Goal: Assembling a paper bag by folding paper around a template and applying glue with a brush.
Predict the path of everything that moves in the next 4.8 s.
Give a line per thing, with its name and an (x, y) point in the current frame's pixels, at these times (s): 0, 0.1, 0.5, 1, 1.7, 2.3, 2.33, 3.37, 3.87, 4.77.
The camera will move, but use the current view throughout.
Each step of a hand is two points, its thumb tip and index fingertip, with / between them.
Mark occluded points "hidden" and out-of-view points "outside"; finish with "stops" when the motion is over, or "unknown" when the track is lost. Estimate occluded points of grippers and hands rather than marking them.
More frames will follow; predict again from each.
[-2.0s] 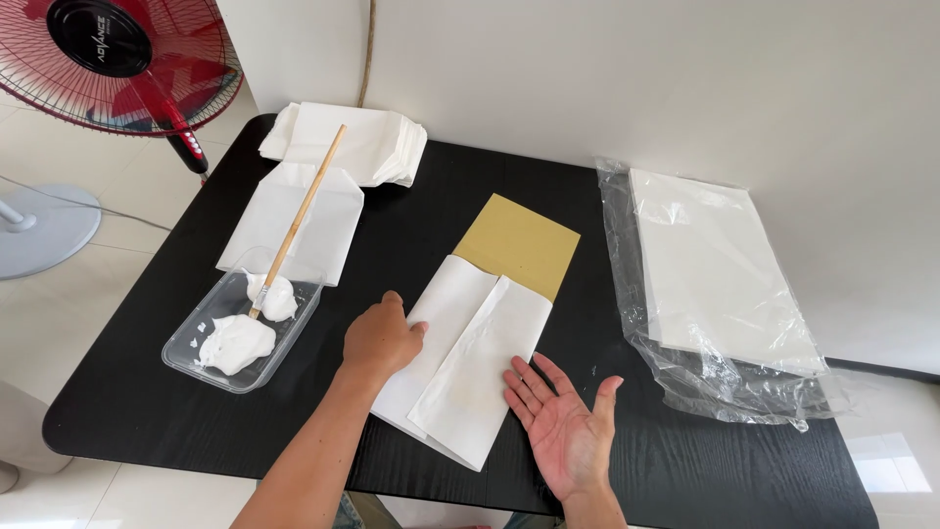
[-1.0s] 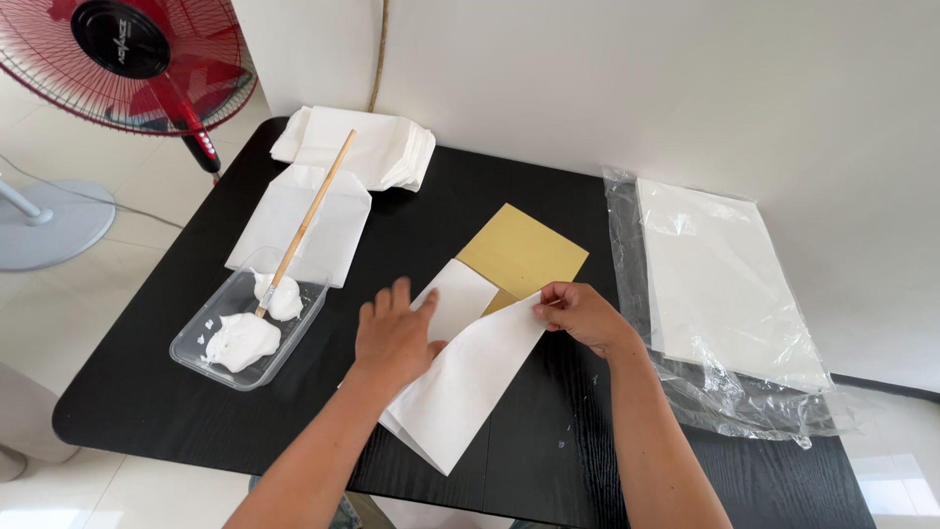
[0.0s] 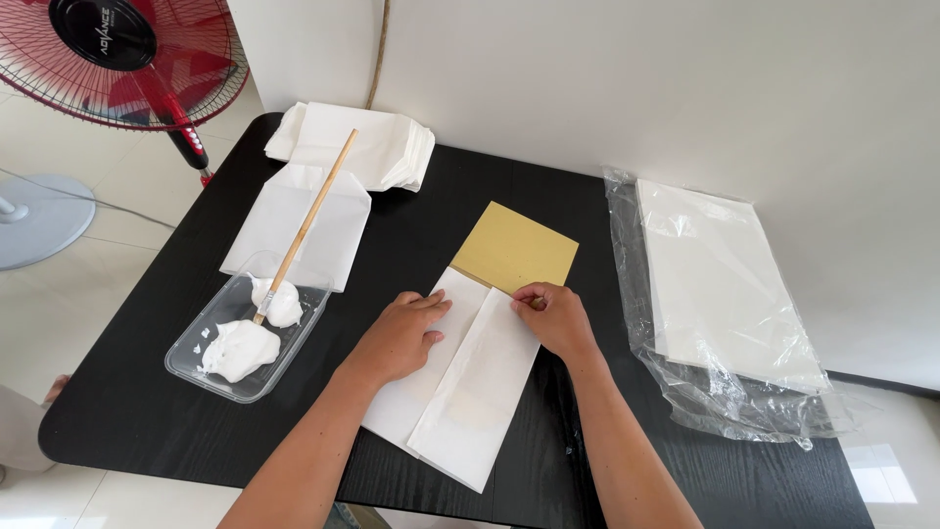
white paper sheet: (455, 375) (455, 374) (455, 375) (464, 374) (467, 368) (469, 365) (469, 364) (469, 361) (472, 358) (469, 365)
yellow cardboard template: (513, 253) (512, 252) (510, 253) (497, 253) (472, 242) (473, 239) (473, 239) (473, 239) (473, 239) (467, 235)
left hand: (438, 334)/(447, 308) (438, 333)/(448, 307) (441, 334)/(448, 312) (436, 348)/(443, 327) (457, 317)/(476, 303) (459, 314)/(475, 297) (458, 314)/(475, 297) (453, 314)/(475, 298) (454, 300)/(455, 278) (476, 345)/(434, 297)
right hand: (519, 309)/(514, 302) (518, 310)/(515, 299) (507, 314)/(506, 304) (484, 325)/(490, 305) (472, 340)/(483, 308) (458, 401)/(472, 320) (458, 407)/(469, 324) (437, 528)/(455, 411) outside/(445, 478) (494, 235)/(499, 224)

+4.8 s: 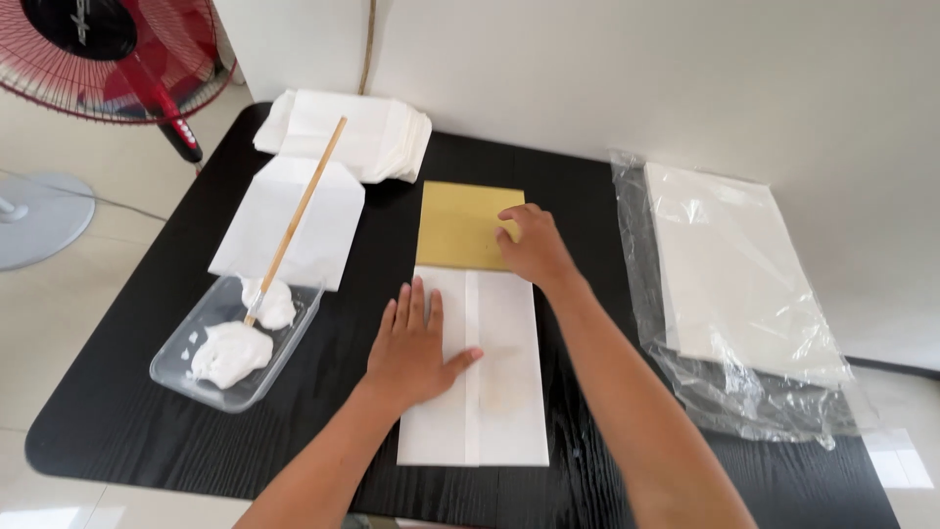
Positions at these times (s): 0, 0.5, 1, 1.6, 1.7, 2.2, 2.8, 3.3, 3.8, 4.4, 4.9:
white paper sheet: (473, 367) (472, 364) (474, 360) (473, 364) (474, 362) (473, 368) (470, 368) (469, 364) (473, 351) (470, 321) (469, 314)
yellow cardboard template: (470, 229) (473, 234) (481, 235) (481, 235) (481, 235) (481, 235) (481, 235) (481, 235) (483, 226) (478, 206) (472, 203)
left hand: (480, 348)/(436, 296) (481, 340)/(439, 281) (476, 340)/(443, 282) (453, 388)/(463, 349) (453, 386)/(462, 348) (406, 399)/(438, 369) (385, 427)/(423, 397) (418, 446)/(427, 409) (440, 412)/(452, 389) (437, 372)/(457, 345) (435, 367)/(460, 331)
right hand: (498, 229)/(504, 217) (475, 192)/(495, 194) (504, 235)/(504, 220) (465, 446)/(465, 377) (443, 495)/(454, 404) (526, 498)/(507, 438) (553, 429)/(516, 399) (507, 470)/(510, 409) (515, 430)/(490, 390) (501, 386)/(488, 348) (506, 361)/(489, 336)

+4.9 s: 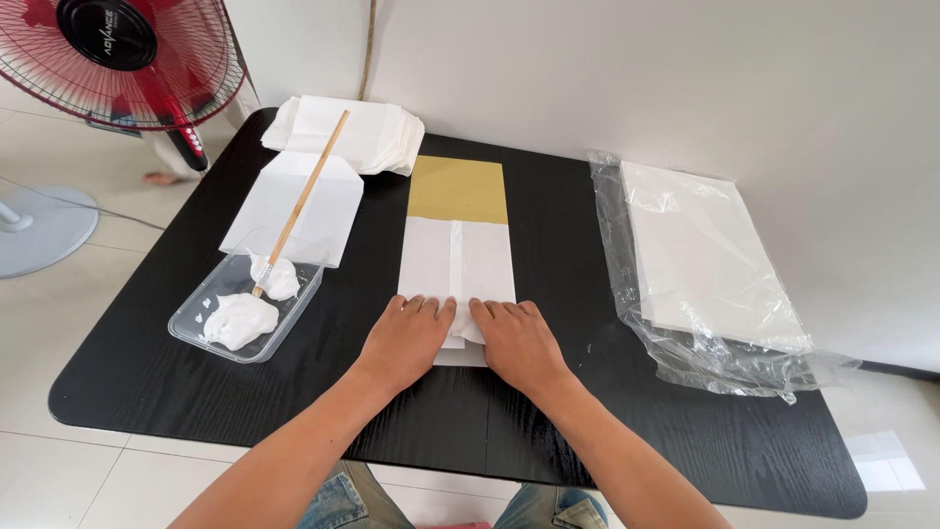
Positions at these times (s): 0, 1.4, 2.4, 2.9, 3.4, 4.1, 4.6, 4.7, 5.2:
white paper sheet: (457, 289) (461, 312) (457, 300) (459, 303) (455, 305) (469, 336) (468, 331) (468, 330) (470, 338)
left hand: (426, 337)/(449, 305) (451, 324)/(452, 327) (460, 295)/(456, 298) (447, 295)/(433, 309) (421, 325)/(422, 315) (422, 380)/(429, 359) (428, 361)/(426, 369) (428, 361)/(426, 368) (436, 394)/(443, 380)
right hand: (492, 332)/(476, 311) (483, 346)/(477, 331) (480, 314)/(477, 330) (480, 304)/(483, 310) (493, 326)/(493, 319) (522, 368)/(510, 356) (512, 354)/(507, 353) (511, 353)/(506, 357) (521, 399)/(500, 373)

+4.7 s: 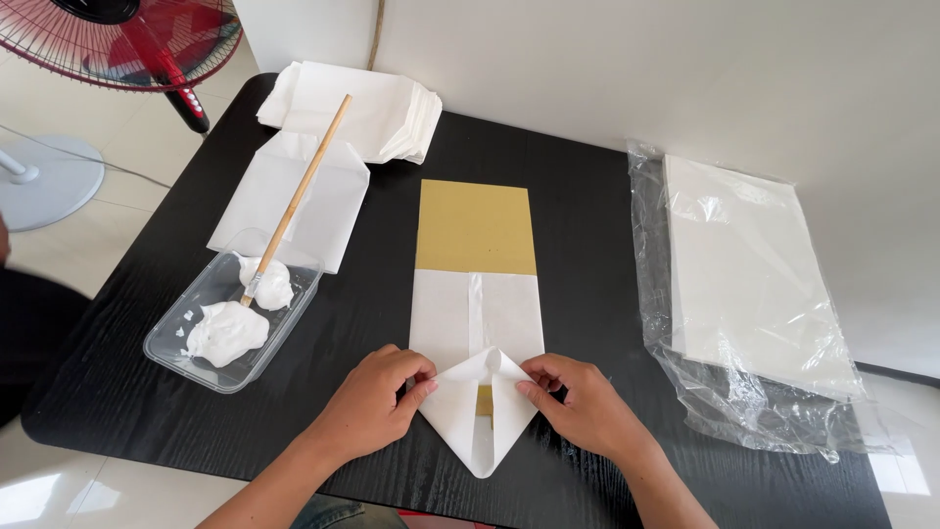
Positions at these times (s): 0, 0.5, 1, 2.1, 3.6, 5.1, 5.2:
white paper sheet: (477, 354) (478, 365) (462, 349) (448, 357) (447, 360) (445, 349) (447, 345)
left hand: (431, 386)/(428, 393) (437, 429)/(447, 407) (396, 428)/(422, 375) (390, 436)/(419, 382) (425, 407)/(427, 389) (430, 350)/(424, 344) (432, 348)/(423, 340)
right hand: (523, 385)/(518, 386) (531, 440)/(510, 407) (520, 455)/(515, 389) (504, 422)/(487, 394) (478, 420)/(470, 380) (469, 363)/(468, 346) (469, 360)/(473, 340)

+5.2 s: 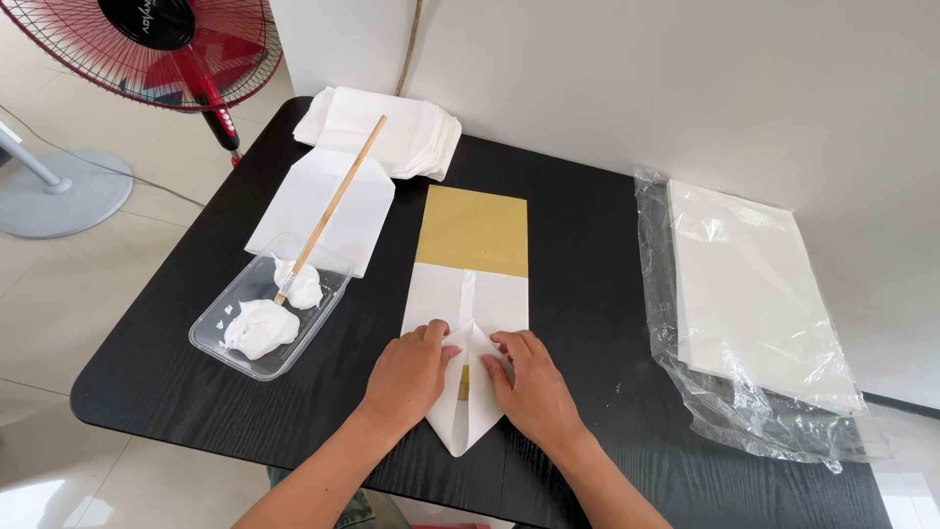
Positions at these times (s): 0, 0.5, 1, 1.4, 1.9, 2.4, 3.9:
left hand: (453, 348)/(444, 341) (438, 361)/(443, 366) (459, 330)/(460, 317) (458, 327)/(464, 324) (459, 318)/(463, 317) (457, 318)/(461, 320) (455, 314)/(461, 312)
right hand: (489, 359)/(492, 342) (487, 359)/(486, 350) (481, 348)/(483, 330) (473, 333)/(479, 330) (474, 332)/(477, 334) (478, 329)/(481, 337) (466, 309)/(463, 309)

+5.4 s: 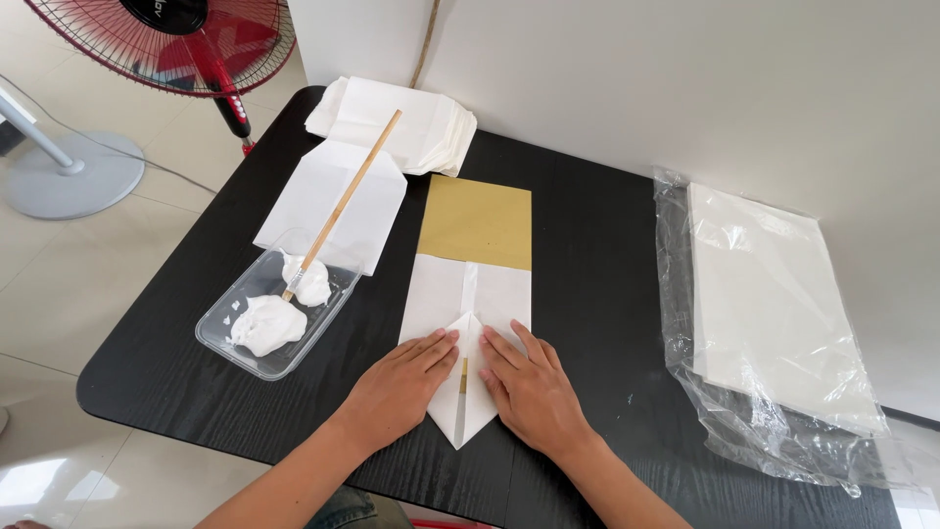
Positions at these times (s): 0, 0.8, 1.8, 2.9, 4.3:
left hand: (433, 379)/(456, 351) (455, 397)/(458, 344) (470, 407)/(457, 341) (471, 426)/(458, 343) (451, 341)/(457, 339)
right hand: (485, 375)/(481, 343) (462, 407)/(481, 342) (433, 471)/(473, 393) (487, 437)/(480, 408) (500, 351)/(492, 342)

